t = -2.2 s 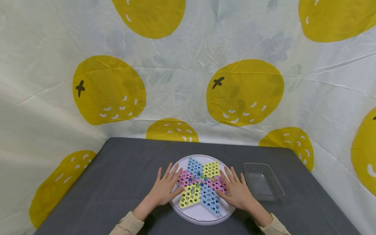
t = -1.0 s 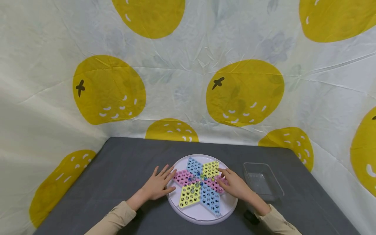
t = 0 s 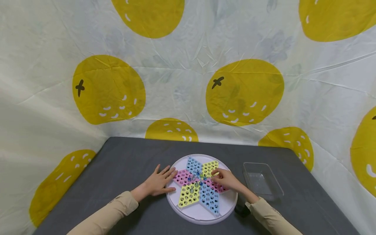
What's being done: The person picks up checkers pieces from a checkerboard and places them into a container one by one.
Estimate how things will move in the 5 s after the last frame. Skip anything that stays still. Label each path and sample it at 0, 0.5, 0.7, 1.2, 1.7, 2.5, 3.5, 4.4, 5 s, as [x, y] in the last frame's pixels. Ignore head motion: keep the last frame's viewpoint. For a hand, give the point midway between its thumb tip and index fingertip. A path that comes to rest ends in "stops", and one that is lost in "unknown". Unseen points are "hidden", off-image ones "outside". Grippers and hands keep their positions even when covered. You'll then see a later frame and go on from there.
yellow-green glass marble: [212, 179] [212, 179] [212, 179] [212, 179] [211, 179] [214, 178] [229, 175] [243, 169] [254, 172]
right hand: [215, 178] [216, 180] [216, 180] [216, 181] [216, 180] [219, 180] [234, 177] [248, 170] [259, 174]

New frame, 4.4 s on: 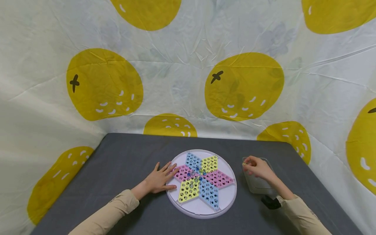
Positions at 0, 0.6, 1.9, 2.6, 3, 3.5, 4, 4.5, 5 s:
yellow-green glass marble: [243, 164] [254, 168] [258, 169] [253, 189] stops
right hand: [248, 166] [259, 169] [263, 171] [260, 168] [252, 167] [240, 167] [230, 169] [220, 171] [213, 173]

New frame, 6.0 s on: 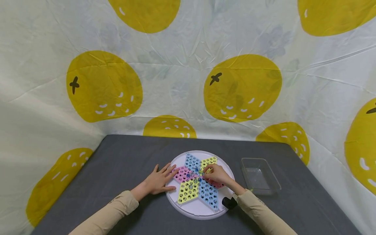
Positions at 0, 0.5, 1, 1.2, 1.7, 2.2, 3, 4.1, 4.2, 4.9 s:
blue glass marble: [203, 175] [203, 175] [203, 175] [203, 175] [204, 175] [207, 175] [218, 174] [235, 172] [236, 172] [246, 172]
right hand: [207, 176] [207, 176] [207, 176] [207, 176] [209, 176] [212, 177] [223, 176] [239, 173] [240, 174] [249, 173]

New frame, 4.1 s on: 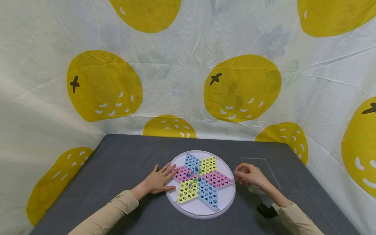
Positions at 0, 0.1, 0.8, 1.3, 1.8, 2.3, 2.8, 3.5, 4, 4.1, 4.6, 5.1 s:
blue glass marble: [235, 172] [236, 172] [246, 171] [254, 171] [258, 170] [259, 172] [253, 190] stops
right hand: [239, 173] [240, 173] [249, 173] [257, 173] [262, 172] [263, 173] [263, 173] [261, 171] [257, 170] [256, 170] [251, 169] [243, 170]

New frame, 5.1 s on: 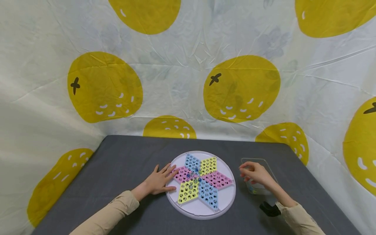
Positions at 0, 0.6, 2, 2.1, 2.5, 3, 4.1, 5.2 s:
right hand: [243, 170] [233, 171] [216, 178] [214, 179] [208, 180] [204, 181] stops

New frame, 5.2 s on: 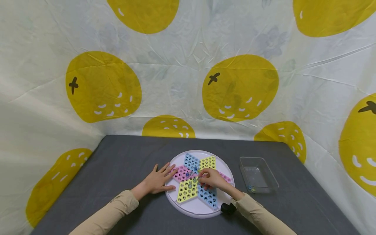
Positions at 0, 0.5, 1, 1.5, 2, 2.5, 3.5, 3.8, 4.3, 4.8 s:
blue glass marble: [199, 178] [203, 178] [209, 177] [216, 174] [225, 173] [233, 171] [249, 171] [253, 172] [257, 187] [257, 187]
right hand: [202, 180] [206, 181] [213, 179] [220, 177] [229, 174] [237, 173] [253, 174] [256, 174] [259, 173] [262, 172]

